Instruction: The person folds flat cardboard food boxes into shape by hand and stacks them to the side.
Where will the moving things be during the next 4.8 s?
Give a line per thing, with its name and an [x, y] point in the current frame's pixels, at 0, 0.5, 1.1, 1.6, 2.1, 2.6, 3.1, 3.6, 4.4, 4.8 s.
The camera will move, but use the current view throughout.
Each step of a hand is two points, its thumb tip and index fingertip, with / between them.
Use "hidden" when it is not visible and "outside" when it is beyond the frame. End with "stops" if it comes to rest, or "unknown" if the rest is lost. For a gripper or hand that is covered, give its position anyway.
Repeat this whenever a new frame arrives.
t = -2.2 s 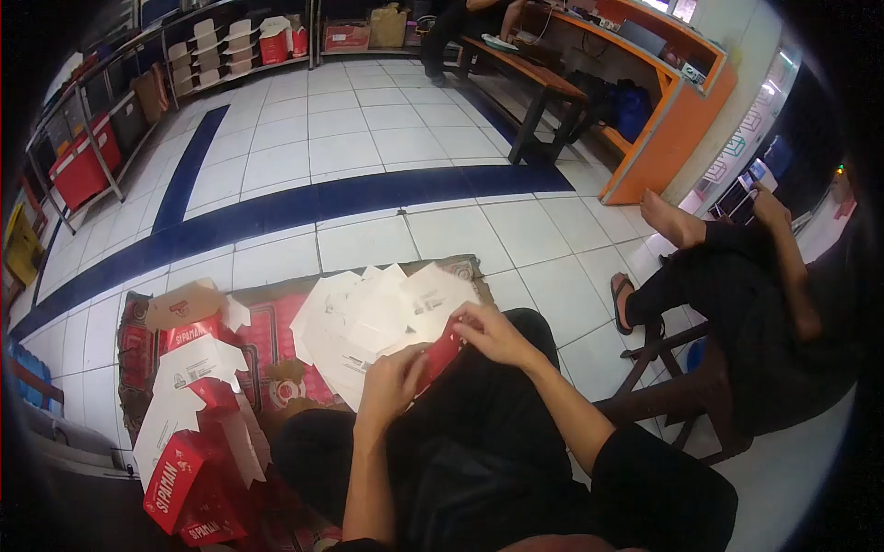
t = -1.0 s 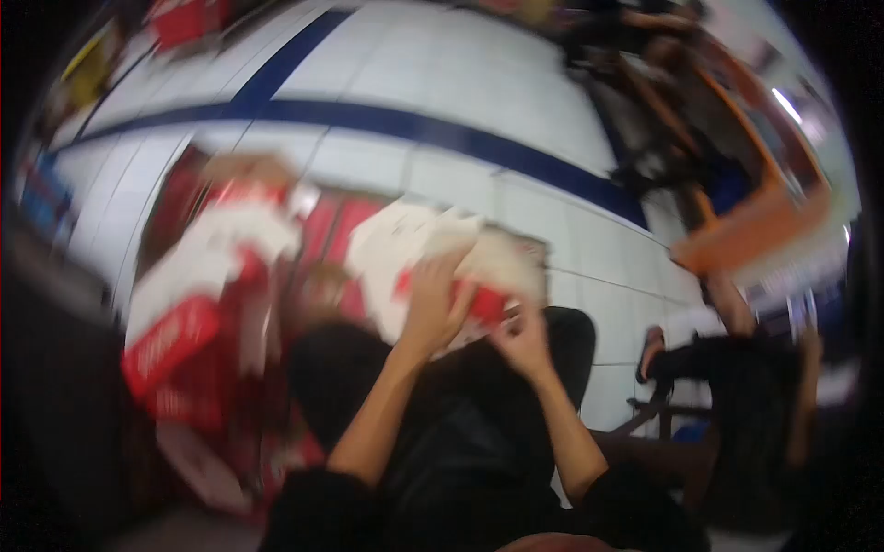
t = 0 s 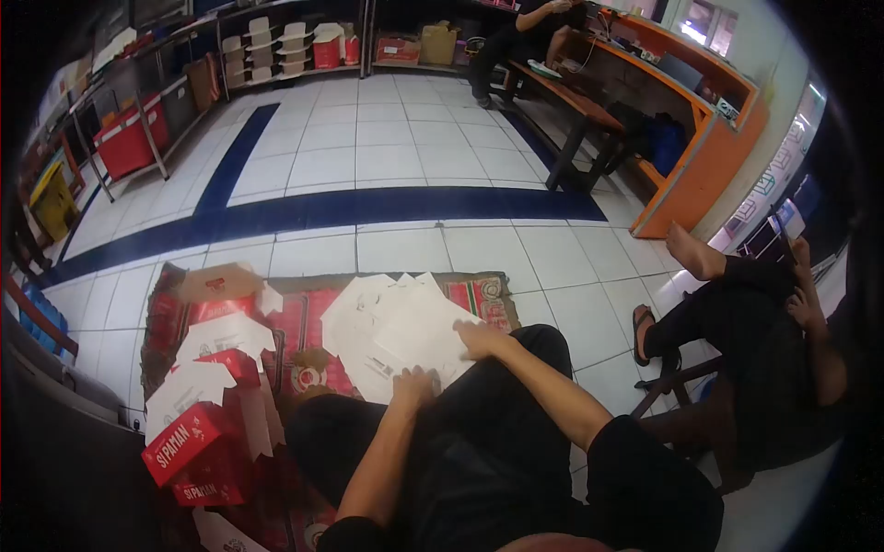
red and white cardboard food box: [269, 491] outside stops
red and white cardboard box blank: [421, 335] [433, 325] [435, 303] [444, 285] [435, 318] [421, 316] [429, 308] [432, 309] [455, 333] [420, 316]
left hand: [434, 390]/[431, 375] [421, 398]/[423, 392] [408, 362]/[408, 349] [470, 368]/[450, 329] [421, 329]/[401, 323] [403, 323]/[402, 320] [413, 319]/[399, 317] [415, 334]/[391, 323] [440, 360]/[417, 342] [442, 354]/[420, 335]
right hand: [456, 356]/[447, 334] [448, 363]/[441, 345] [449, 338]/[445, 310] [465, 312]/[457, 296] [446, 339]/[432, 325] [445, 334]/[434, 320] [450, 324]/[441, 316] [444, 360]/[430, 332] [438, 370]/[428, 346] [433, 364]/[423, 335]

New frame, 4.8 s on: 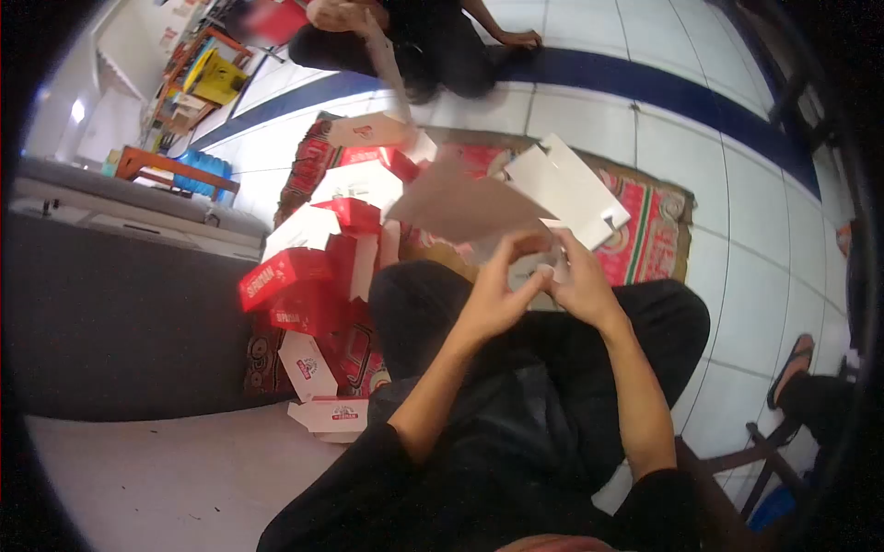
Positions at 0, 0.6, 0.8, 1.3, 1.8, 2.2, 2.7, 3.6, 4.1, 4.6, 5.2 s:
red and white cardboard box blank: [483, 218] [533, 202] [516, 196] [505, 216] [505, 219] [513, 199] [554, 202] [549, 208] [484, 193] [474, 206] [498, 194]
left hand: [546, 268]/[532, 233] [529, 261]/[511, 215] [546, 225]/[517, 179] [559, 283]/[554, 256] [549, 266]/[548, 232] [548, 255]/[533, 209] [568, 274]/[565, 234] [566, 281]/[574, 263] [488, 205]/[489, 193] [516, 225]/[514, 208] [520, 228]/[522, 207]
right hand: [538, 274]/[541, 233] [579, 240]/[581, 214] [567, 249]/[561, 223] [560, 242]/[572, 244] [559, 261]/[577, 256] [567, 223]/[576, 225] [604, 231]/[609, 231] [596, 228]/[601, 223] [535, 240]/[538, 219] [532, 236]/[533, 217] [539, 262]/[538, 242]

